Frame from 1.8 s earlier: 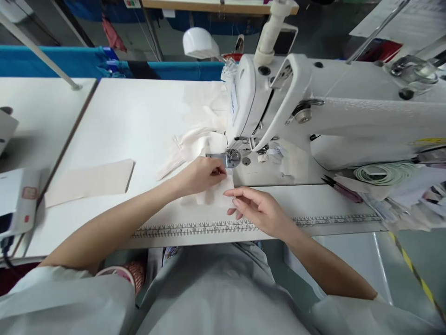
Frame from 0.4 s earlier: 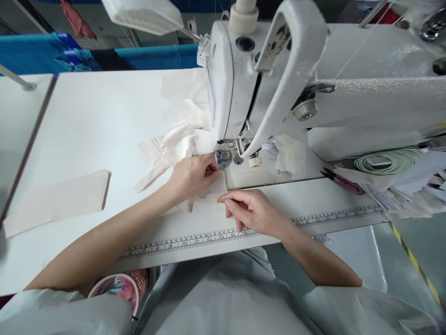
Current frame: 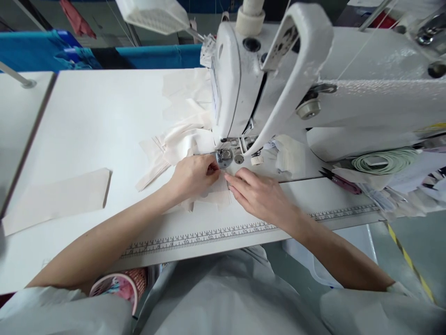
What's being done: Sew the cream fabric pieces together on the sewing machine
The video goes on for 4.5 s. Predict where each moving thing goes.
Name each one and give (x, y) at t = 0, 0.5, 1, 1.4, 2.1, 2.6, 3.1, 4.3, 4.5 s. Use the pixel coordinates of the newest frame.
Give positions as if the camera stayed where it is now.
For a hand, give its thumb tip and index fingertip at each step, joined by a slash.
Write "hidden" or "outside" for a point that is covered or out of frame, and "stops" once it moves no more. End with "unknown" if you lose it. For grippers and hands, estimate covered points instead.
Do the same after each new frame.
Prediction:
cream fabric panel: (208, 194) (207, 192) (200, 187) (199, 183) (199, 182) (196, 181) (185, 178) (195, 198) (195, 198)
small sheer fabric piece: hidden hidden hidden hidden hidden hidden (297, 155) (325, 217) (270, 223)
left hand: (215, 170)/(213, 173) (212, 172)/(210, 171) (196, 200)/(195, 199) (201, 202)/(203, 207) (212, 203)/(207, 205) (210, 203)/(212, 200) (247, 222)/(257, 215) (312, 184)/(310, 206) (274, 216)/(253, 214)
right hand: (233, 187)/(226, 179) (228, 186)/(224, 178) (239, 183)/(222, 175) (240, 183)/(223, 176) (240, 183)/(223, 175) (236, 183)/(221, 174) (304, 169)/(305, 164) (365, 222)/(368, 227) (304, 229)/(296, 234)

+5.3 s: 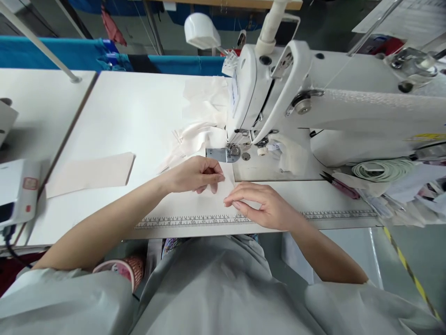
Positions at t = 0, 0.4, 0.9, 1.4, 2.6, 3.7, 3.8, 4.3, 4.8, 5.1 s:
cream fabric panel: (203, 194) (203, 194) (203, 194) (203, 194) (209, 186) (198, 159) stops
small sheer fabric piece: (226, 182) (228, 175) (228, 173) (228, 174) (227, 175) (226, 163) stops
left hand: (226, 179)/(220, 183) (226, 165)/(225, 168) (225, 161)/(225, 165) (224, 161)/(225, 165) (225, 160)/(224, 161) (224, 176)/(225, 163) stops
right hand: (236, 203)/(225, 207) (234, 193)/(226, 197) (234, 188)/(228, 193) (234, 189)/(228, 193) (239, 181)/(231, 174) (232, 169)/(228, 161) stops

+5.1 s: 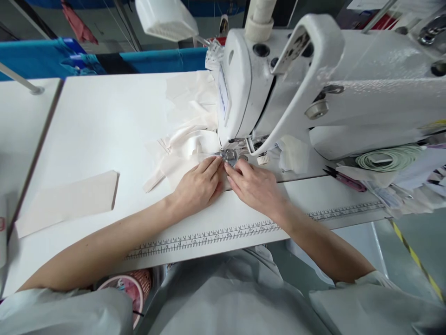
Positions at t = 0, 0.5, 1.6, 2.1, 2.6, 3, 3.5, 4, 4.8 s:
cream fabric panel: (188, 166) (187, 167) (195, 168) (195, 166) (193, 166) (195, 165) (195, 165) (196, 165) (199, 163)
left hand: (222, 182)/(223, 168) (221, 180)/(223, 163) (223, 189)/(226, 188) (226, 186)/(227, 186) stops
right hand: (231, 175)/(225, 164) (245, 150)/(250, 158) (238, 187)/(236, 184) (238, 182)/(235, 186) (235, 181)/(233, 182) (235, 180)/(232, 185) (235, 179)/(234, 183) (245, 191)/(236, 190) (243, 193)/(236, 191)

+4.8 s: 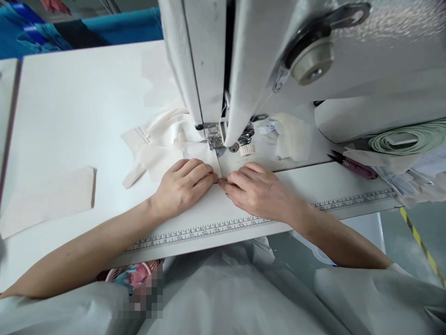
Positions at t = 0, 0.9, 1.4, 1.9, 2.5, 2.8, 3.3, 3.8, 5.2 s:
cream fabric panel: (176, 155) (176, 156) (174, 156) (174, 156) (174, 157) (174, 156) (174, 156) (172, 158) (169, 135)
small sheer fabric piece: (213, 162) (213, 163) (212, 161) (212, 161) (212, 161) (211, 161) (211, 160) (209, 159) (204, 145)
left hand: (212, 179)/(216, 177) (213, 179)/(214, 180) (214, 180)/(217, 178) (214, 178)/(216, 178) (212, 179)/(218, 179) (213, 179)/(216, 178) (213, 179)/(215, 179) (212, 181)/(215, 180) (206, 162)/(211, 158)
right hand: (231, 187)/(224, 184) (230, 188)/(224, 188) (234, 187)/(225, 182) (233, 187)/(223, 183) (228, 190)/(223, 186) (229, 189)/(223, 186) (231, 188)/(223, 186) (229, 189)/(220, 183) (223, 173)/(214, 165)

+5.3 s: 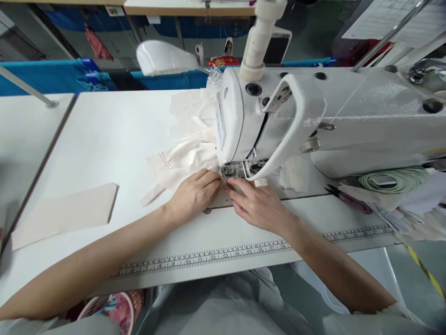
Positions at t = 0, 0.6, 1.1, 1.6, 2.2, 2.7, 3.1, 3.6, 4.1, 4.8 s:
cream fabric panel: (190, 161) (191, 162) (191, 161) (191, 161) (191, 161) (191, 163) (193, 162) (192, 160) (191, 157) (190, 152)
small sheer fabric piece: (218, 171) (219, 172) (218, 171) (219, 172) (219, 172) (219, 172) (218, 171) (218, 168) (215, 163) hidden
left hand: (219, 187)/(223, 184) (217, 187)/(222, 186) (217, 186)/(222, 185) (217, 186)/(223, 185) (218, 186)/(223, 185) (218, 193)/(223, 187) (220, 199)/(224, 190) (218, 193)/(223, 184) (218, 187)/(222, 178) (214, 182)/(218, 169)
right hand: (234, 198)/(226, 189) (237, 197)/(228, 189) (239, 196)/(228, 188) (240, 195)/(227, 187) (240, 194)/(231, 185) (237, 195)/(227, 186) (235, 196)/(227, 186) (234, 190)/(226, 178) (248, 172)/(242, 172) (241, 178)/(244, 183)

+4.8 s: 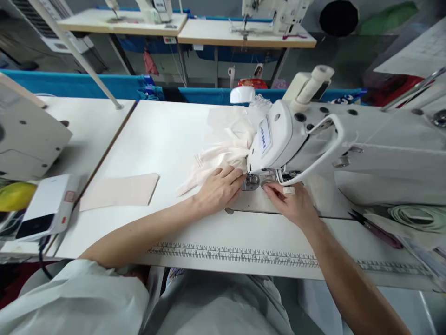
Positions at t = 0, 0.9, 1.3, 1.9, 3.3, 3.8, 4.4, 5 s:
cream fabric panel: (224, 156) (239, 130) stops
tapered cream fabric strip: hidden hidden hidden (184, 176) (238, 177) (240, 221) (240, 214) (245, 214)
left hand: (240, 186)/(245, 176) (197, 162)/(198, 166) (179, 181)/(183, 183) (184, 174)/(182, 178) (234, 178)/(235, 182) (233, 246)/(239, 241) (232, 249)/(230, 248) (236, 259)/(245, 242)
right hand: (266, 186)/(267, 191) (270, 190)/(266, 191) (267, 192)/(263, 192) (266, 194)/(261, 193) (258, 207)/(250, 201) (257, 211)/(248, 207) (261, 204)/(247, 194) (262, 202)/(249, 193)

